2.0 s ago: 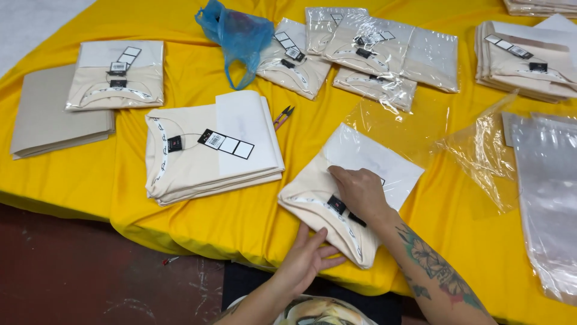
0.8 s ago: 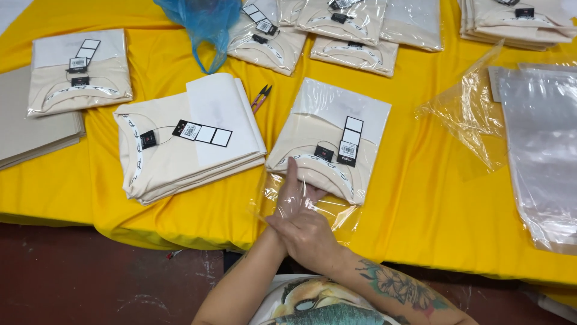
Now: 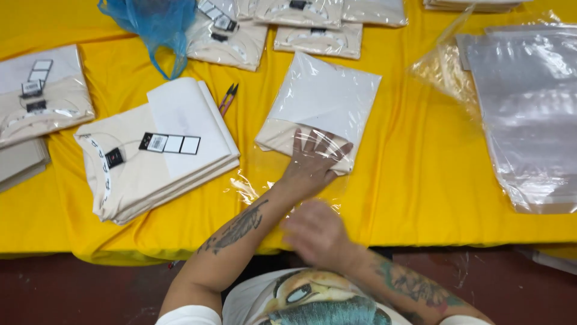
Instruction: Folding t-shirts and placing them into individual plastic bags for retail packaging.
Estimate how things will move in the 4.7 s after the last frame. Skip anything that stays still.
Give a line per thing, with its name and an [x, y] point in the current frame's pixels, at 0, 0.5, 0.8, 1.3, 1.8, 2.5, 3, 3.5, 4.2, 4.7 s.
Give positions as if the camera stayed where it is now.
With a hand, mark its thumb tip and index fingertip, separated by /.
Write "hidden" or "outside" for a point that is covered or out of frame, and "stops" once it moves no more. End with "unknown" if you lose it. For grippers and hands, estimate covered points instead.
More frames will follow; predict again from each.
clear plastic packaging bag: [314, 131] [319, 138] stops
left hand: [337, 173]/[350, 147] [331, 166]/[325, 143] [317, 155]/[315, 133] [316, 147]/[320, 128] [324, 134]/[329, 127] [325, 134]/[329, 121] [322, 135]/[326, 121] stops
right hand: [284, 237]/[285, 226] [336, 108]/[337, 93] [335, 111]/[338, 98] [333, 111]/[337, 98] [332, 111]/[335, 98] [332, 109]/[335, 98] [321, 119]/[333, 100] [319, 129]/[330, 95] [326, 129]/[328, 118] [337, 115]/[342, 116]

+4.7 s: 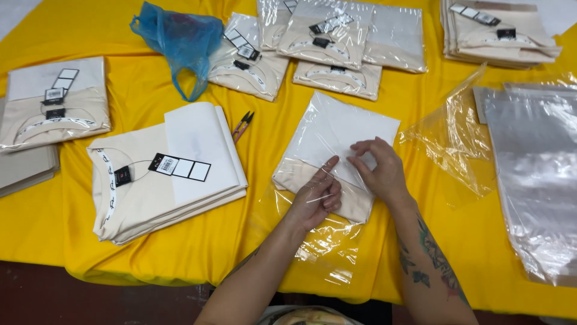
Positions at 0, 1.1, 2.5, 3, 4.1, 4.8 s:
clear plastic packaging bag: [328, 180] [330, 178] [328, 181] [329, 182] [329, 185] [327, 192]
left hand: [331, 177]/[336, 158] [333, 177]/[337, 158] [337, 178]/[341, 164] [340, 178]/[342, 167] [341, 182]/[339, 170] [327, 205]/[325, 184]
right hand: [349, 159]/[354, 160] [341, 158]/[342, 151] [342, 153]/[338, 153] [341, 152]/[336, 157] [329, 174]/[334, 150] [324, 180]/[333, 172]

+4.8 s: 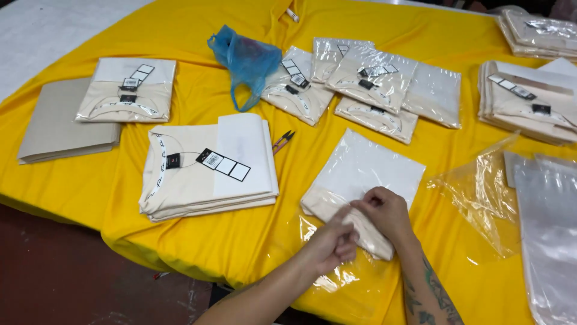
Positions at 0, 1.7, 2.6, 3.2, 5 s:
folded cream t-shirt with white paper and tags: [364, 192] [367, 195] [367, 182] [369, 179] [350, 187]
clear plastic packaging bag: [353, 215] [354, 223] [356, 210] [356, 209] [342, 209]
left hand: [354, 225]/[354, 207] [347, 196]/[348, 193] [316, 217]/[330, 195] [279, 227]/[289, 218] [286, 239]/[290, 232]
right hand: [352, 203]/[362, 198] outside [321, 219]/[333, 187] [327, 214]/[339, 183] unknown

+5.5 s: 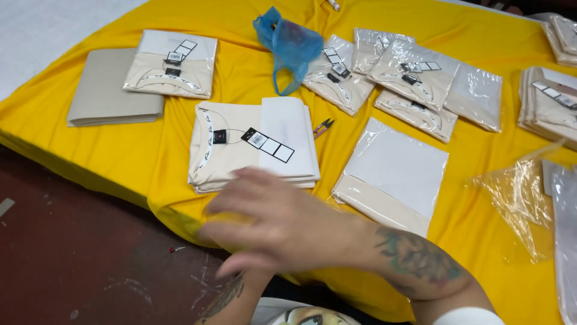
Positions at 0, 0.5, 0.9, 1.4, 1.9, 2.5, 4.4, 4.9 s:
clear plastic packaging bag: [386, 195] [383, 197] [387, 202] [378, 206] [383, 207] [389, 210] [378, 199] [379, 191]
left hand: [323, 223]/[327, 216] [340, 206]/[342, 198] [391, 154]/[388, 137] [371, 155]/[365, 149] [393, 151]/[387, 140] [385, 196]/[395, 193] [334, 226]/[336, 222] [335, 224]/[339, 218]
right hand: [219, 269]/[210, 227] [386, 163]/[396, 151] [392, 164]/[398, 151] [389, 168]/[391, 153] [393, 170]/[393, 155] outside unknown

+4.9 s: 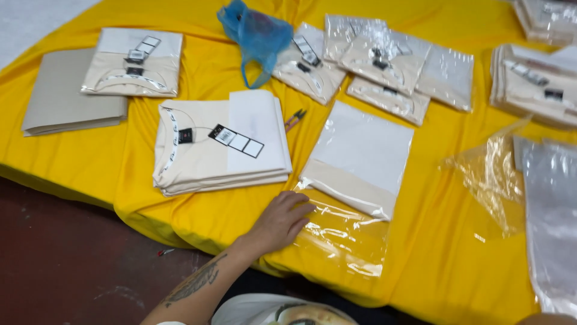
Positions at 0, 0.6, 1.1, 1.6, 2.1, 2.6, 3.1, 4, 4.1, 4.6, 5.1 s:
folded cream t-shirt with white paper and tags: [357, 160] [357, 160] [357, 160] [357, 160] [357, 160] [357, 160] [363, 177] [367, 178] [366, 180] [371, 180] [371, 180]
clear plastic packaging bag: [349, 182] [355, 187] [359, 182] [368, 186] [379, 175] [385, 177] [382, 178] [379, 183] [375, 185] [370, 190] [378, 188]
left hand: [307, 220]/[311, 213] [308, 210]/[316, 199] [305, 208]/[311, 199] [313, 212]/[325, 202] [307, 201]/[322, 200] [344, 153]/[345, 159] [399, 184]/[396, 174] [337, 213]/[351, 216] [316, 221]/[338, 218] [332, 261]/[342, 230] [332, 241]/[343, 222]
right hand: outside [401, 247]/[389, 217] [385, 237]/[374, 224] [406, 230]/[391, 224] [421, 228]/[408, 225] [425, 218]/[409, 226] [431, 216]/[416, 217] [428, 216]/[413, 218] [429, 218]/[414, 220] [431, 228]/[417, 242] [434, 223]/[419, 237]

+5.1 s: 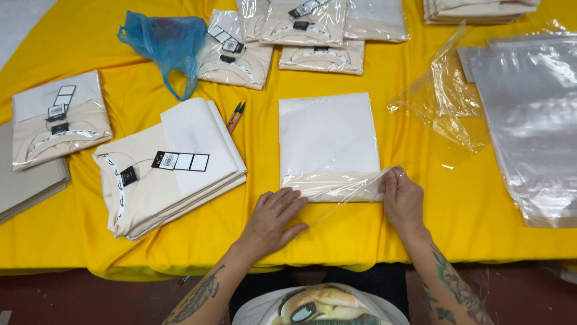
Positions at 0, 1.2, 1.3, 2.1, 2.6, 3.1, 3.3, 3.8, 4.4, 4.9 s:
folded cream t-shirt with white paper and tags: [329, 148] [327, 146] [325, 145] [327, 144] [323, 140] [323, 146] [324, 159] [157, 94] [78, 71] [78, 71]
clear plastic packaging bag: [329, 155] [327, 146] [325, 145] [328, 144] [322, 140] [323, 146] [324, 159] [156, 95] [79, 72] [79, 72]
left hand: [303, 223]/[306, 201] [273, 185]/[271, 179] [306, 208]/[310, 203] [313, 174]/[304, 151] [309, 177]/[293, 154] [302, 182]/[288, 157] [296, 211]/[298, 172] [138, 128]/[146, 123] [270, 121]/[269, 107] [306, 141]/[310, 135]
right hand: [392, 169]/[384, 188] [375, 159]/[378, 165] [374, 159]/[378, 164] [375, 163]/[380, 167] [328, 174]/[327, 149] [351, 148]/[375, 126] [342, 151]/[351, 143] [303, 150]/[298, 140] [302, 155]/[300, 153] [306, 157]/[305, 160]

